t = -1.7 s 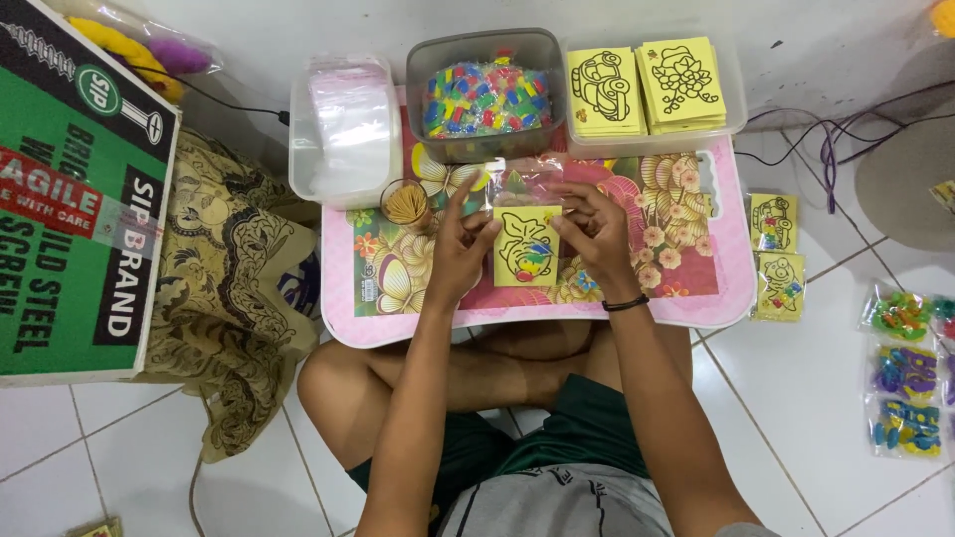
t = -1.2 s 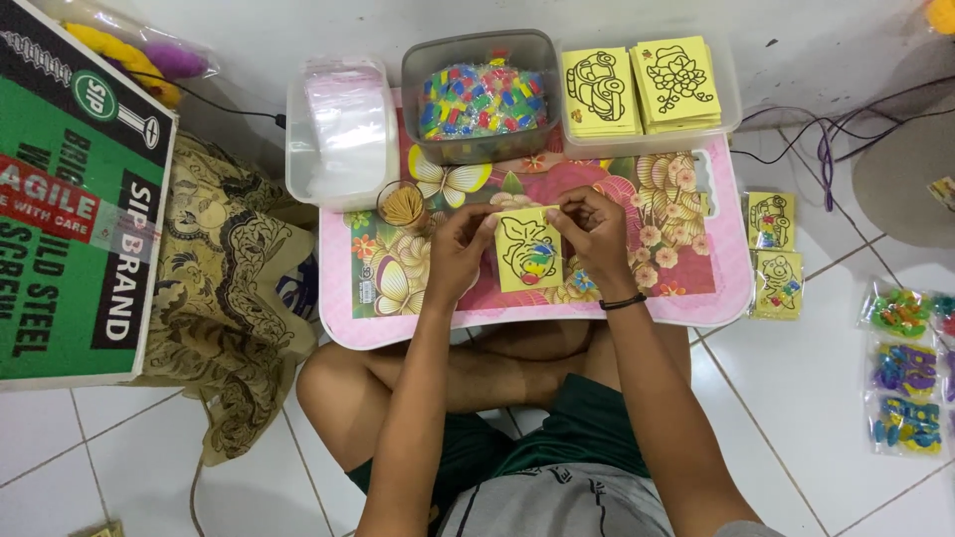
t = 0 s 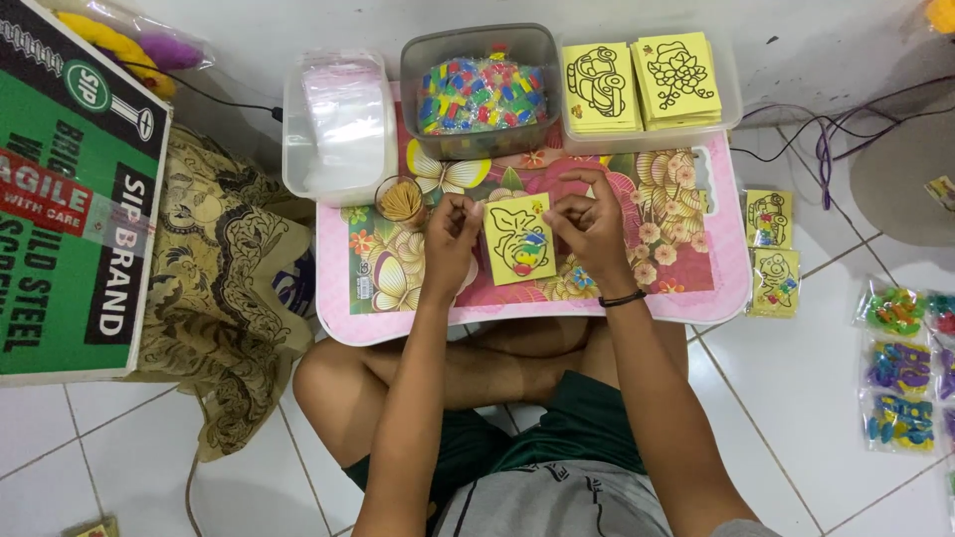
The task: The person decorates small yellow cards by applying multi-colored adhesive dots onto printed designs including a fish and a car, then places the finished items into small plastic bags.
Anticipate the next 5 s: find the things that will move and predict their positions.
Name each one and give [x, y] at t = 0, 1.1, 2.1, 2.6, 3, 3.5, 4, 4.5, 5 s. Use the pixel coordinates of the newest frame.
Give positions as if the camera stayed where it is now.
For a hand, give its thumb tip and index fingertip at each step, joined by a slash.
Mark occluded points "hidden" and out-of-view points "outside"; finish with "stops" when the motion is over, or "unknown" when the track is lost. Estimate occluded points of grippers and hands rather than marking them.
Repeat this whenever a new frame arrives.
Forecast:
bagged yellow fish card: [519, 239] [517, 227] [530, 222] [566, 206] [761, 227] [790, 246] [735, 219] [729, 223] [773, 217]
left hand: [479, 205]/[478, 216] [482, 206]/[485, 223] [493, 211]/[496, 229] [488, 217]/[491, 229] [485, 216]/[486, 227] [475, 227]/[479, 234] [473, 232]/[477, 241] [482, 229]/[485, 238] [499, 230]/[501, 238]
right hand: [547, 212]/[563, 179] [560, 202]/[566, 174] [553, 203]/[549, 194] [596, 189]/[596, 180] [801, 218]/[807, 206] [811, 249]/[821, 235] [753, 225]/[753, 214] [728, 233]/[732, 219] [815, 197]/[830, 176]

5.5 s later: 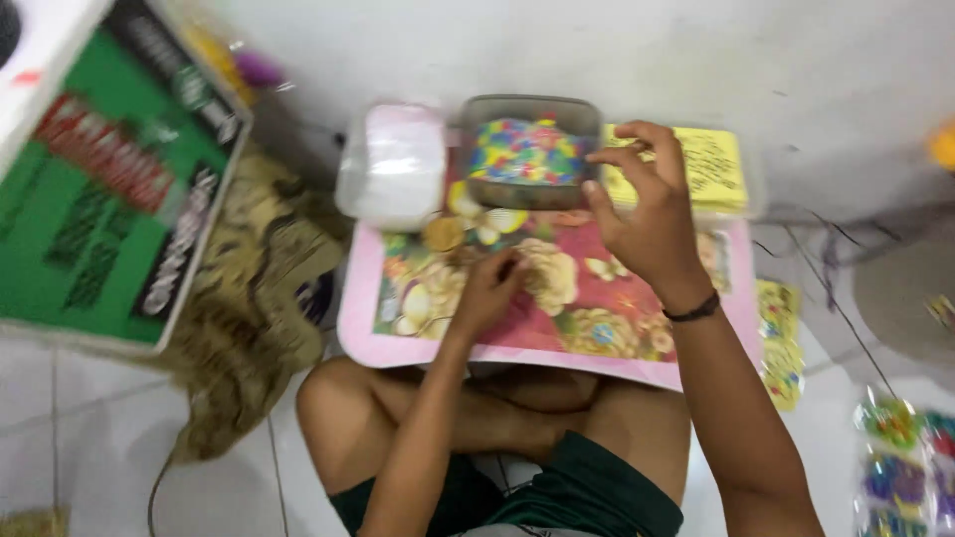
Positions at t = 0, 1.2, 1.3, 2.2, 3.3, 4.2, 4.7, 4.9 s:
clear plastic bag: hidden [418, 143] [431, 142] [583, 287] [579, 280] [580, 285] [582, 274] [580, 273]
left hand: [528, 266]/[529, 267] [546, 268]/[553, 272] [552, 268]/[551, 269] [554, 258]/[562, 267] [568, 274]/[560, 283] [571, 283]/[566, 292] [571, 277]/[566, 280] [570, 276]/[563, 282]
right hand: [587, 186]/[587, 161] [425, 159]/[425, 153] [458, 134]/[458, 131] [642, 289]/[639, 274] [604, 259]/[598, 250] [596, 262]/[591, 253] [609, 259]/[605, 243] [592, 266]/[590, 250]

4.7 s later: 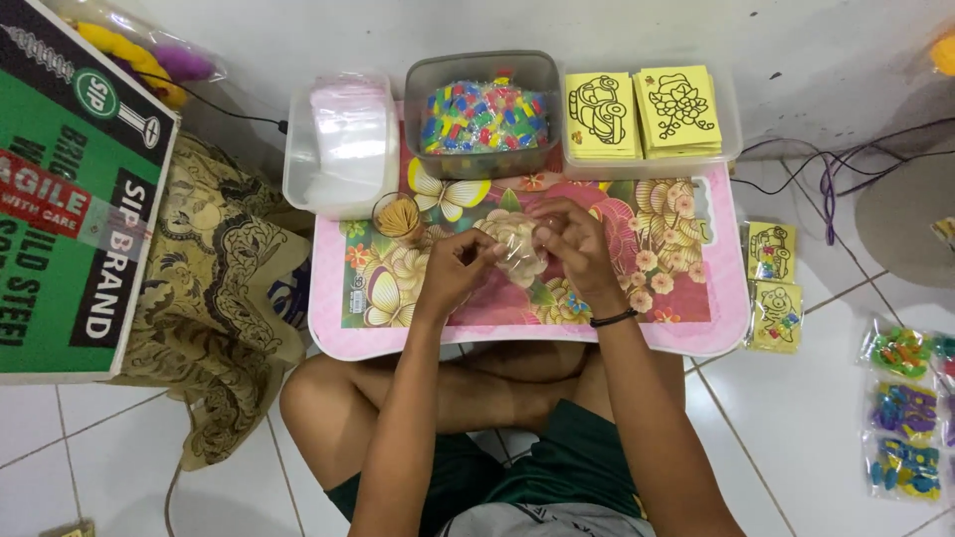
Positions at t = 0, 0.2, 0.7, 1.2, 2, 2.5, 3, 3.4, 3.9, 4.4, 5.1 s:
clear plastic bag: [516, 246] [515, 245] [515, 237] [519, 237] [521, 241] [518, 240] [516, 252] [517, 252] [517, 261] [523, 269] [508, 265]
yellow flower card: [679, 107] [679, 107] [679, 107] [679, 107] [680, 111] [694, 93] [575, 181] [586, 181] [575, 206] [562, 218] [575, 230]
left hand: [506, 250]/[503, 255] [505, 250]/[501, 257] [510, 254]/[507, 266] [510, 255]/[496, 264] [515, 256]/[506, 269] [516, 256]/[507, 267] [513, 264]/[508, 268] [512, 266]/[507, 269] [510, 256]/[512, 268] [511, 258]/[514, 264] [465, 233]/[518, 243]
right hand: [539, 226]/[535, 212] [523, 236]/[521, 221] [536, 222]/[535, 236] [546, 222]/[551, 241] [690, 154]/[676, 111] [738, 77]/[725, 79] [624, 163]/[617, 168] [634, 165]/[625, 171] [617, 182]/[608, 182] [597, 188]/[589, 185] [595, 224]/[588, 206]

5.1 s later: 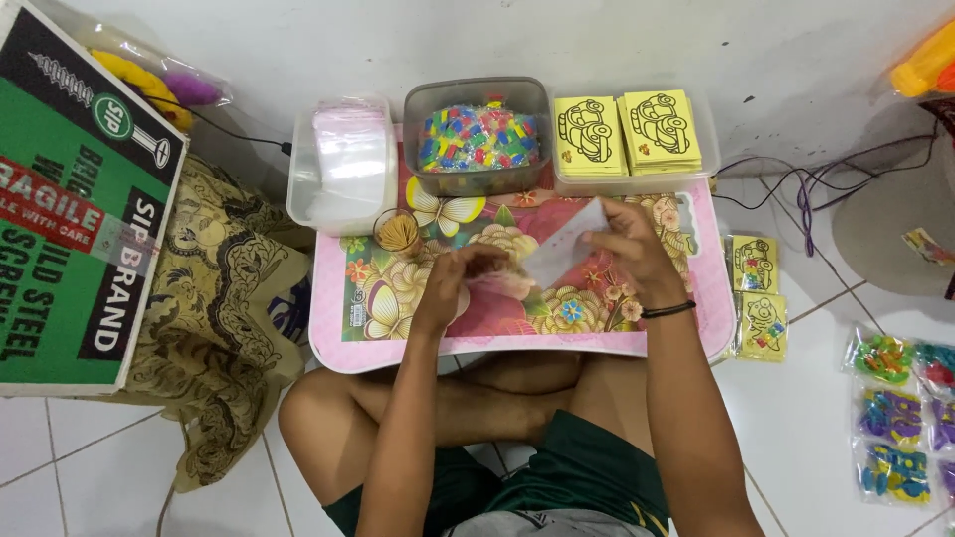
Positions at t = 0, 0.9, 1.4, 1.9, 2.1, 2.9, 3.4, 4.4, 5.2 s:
clear plastic bag: [503, 277] [490, 245] [516, 251] [520, 249] [520, 250] [515, 242] [523, 241] [521, 239] [519, 228]
yellow flower card: [566, 243] [536, 235] [533, 242] [505, 249] [502, 250] [493, 246] [504, 242] [499, 241] [496, 232]
left hand: [461, 248]/[511, 256] [490, 250]/[493, 273] [496, 258]/[497, 247] [489, 257]/[491, 236] [492, 259]/[491, 241] [481, 249]/[486, 249] [487, 246]/[494, 236] [491, 258]/[487, 267] [472, 240]/[480, 226]
right hand: [585, 237]/[577, 219] [566, 230]/[585, 197] [570, 230]/[576, 222] [552, 248]/[548, 236] [540, 261]/[544, 239] [555, 255]/[546, 243] [557, 261]/[543, 239] [553, 260]/[542, 248] [593, 226]/[580, 239]

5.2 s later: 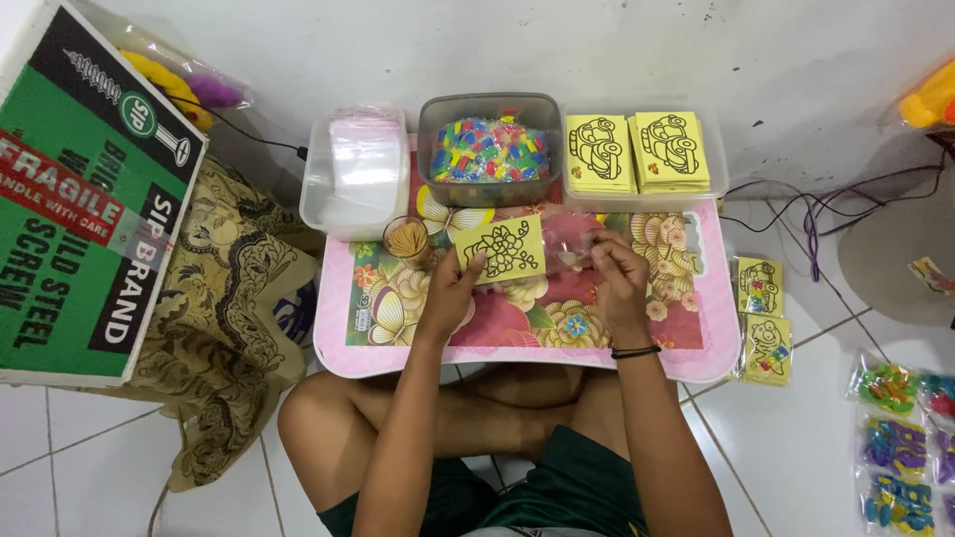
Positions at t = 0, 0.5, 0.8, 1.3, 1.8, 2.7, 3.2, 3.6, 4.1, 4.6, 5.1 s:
clear plastic bag: [522, 246] [521, 247] [519, 252] [518, 252] [519, 251] [516, 257] [521, 257] [525, 260] [527, 267] [523, 270] [516, 279]
yellow flower card: [500, 249] [498, 249] [498, 253] [500, 254] [501, 253] [495, 258] [501, 258] [508, 261] [509, 268] [507, 270] [498, 276]
small multicolored packet: hidden hidden hidden [503, 128] [534, 146] [578, 247] [564, 248] [536, 249] [517, 257] [506, 264] [498, 268]
left hand: [476, 256]/[484, 243] [476, 257]/[482, 240] [478, 255]/[484, 238] [477, 255]/[477, 230] [478, 255]/[484, 234] [473, 254]/[479, 237] [475, 256]/[489, 247] [480, 262]/[495, 253] [485, 269]/[497, 272] [487, 264]/[492, 279] [494, 275]/[487, 284]
right hand: [596, 248]/[582, 260] [588, 228]/[590, 218] [546, 166]/[533, 156] [531, 157]/[514, 144] [536, 162]/[526, 145] [583, 247]/[578, 234] [571, 248]/[569, 235] [553, 248]/[566, 231] [534, 262]/[538, 245] [530, 271]/[537, 259] [526, 275]/[523, 277]

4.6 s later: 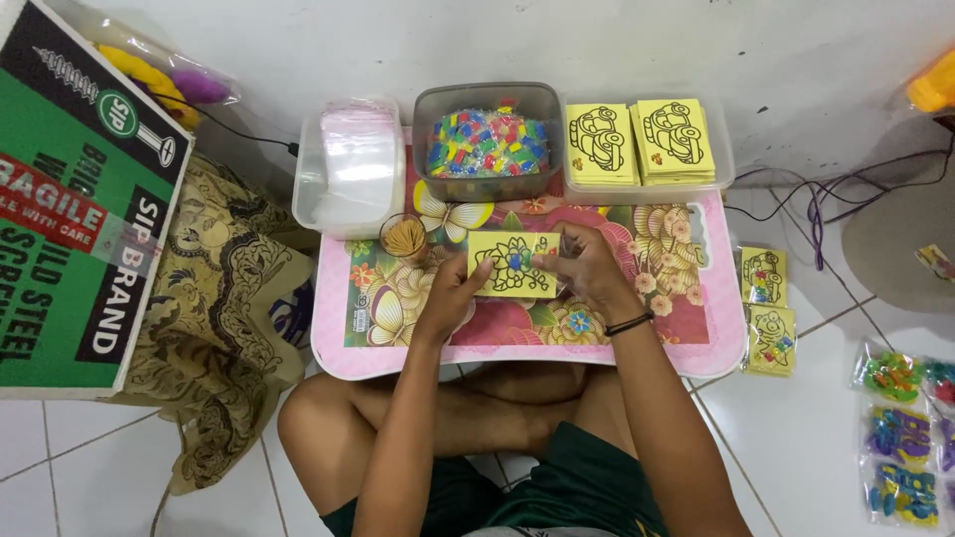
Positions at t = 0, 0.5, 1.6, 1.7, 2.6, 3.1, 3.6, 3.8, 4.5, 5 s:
clear plastic bag: [530, 264] [523, 274] [544, 272] [543, 270] [535, 270] [528, 246] [562, 242] [566, 243] [569, 242] [529, 249]
yellow flower card: [513, 264] [505, 271] [527, 272] [526, 272] [517, 272] [508, 251] [531, 243] [535, 243] [539, 241] [511, 253]
small multicolored packet: [512, 258] [505, 262] [514, 260] [512, 260] [505, 259] [493, 243] hidden hidden hidden [497, 242]
wooden toothpick: hidden hidden hidden hidden hidden hidden hidden hidden [412, 238] [550, 208]
left hand: [493, 259]/[498, 274] [501, 270]/[493, 279] [493, 263]/[507, 249] [496, 268]/[506, 249] [491, 264]/[502, 255] [479, 248]/[487, 243] stops
right hand: [537, 265]/[544, 253] [533, 269]/[530, 272] [527, 257]/[546, 261] [529, 260]/[548, 260] [531, 258]/[536, 247] [594, 213]/[598, 194] [438, 259]/[418, 251] [440, 261]/[423, 245] [419, 262]/[420, 254] [572, 195]/[576, 198]

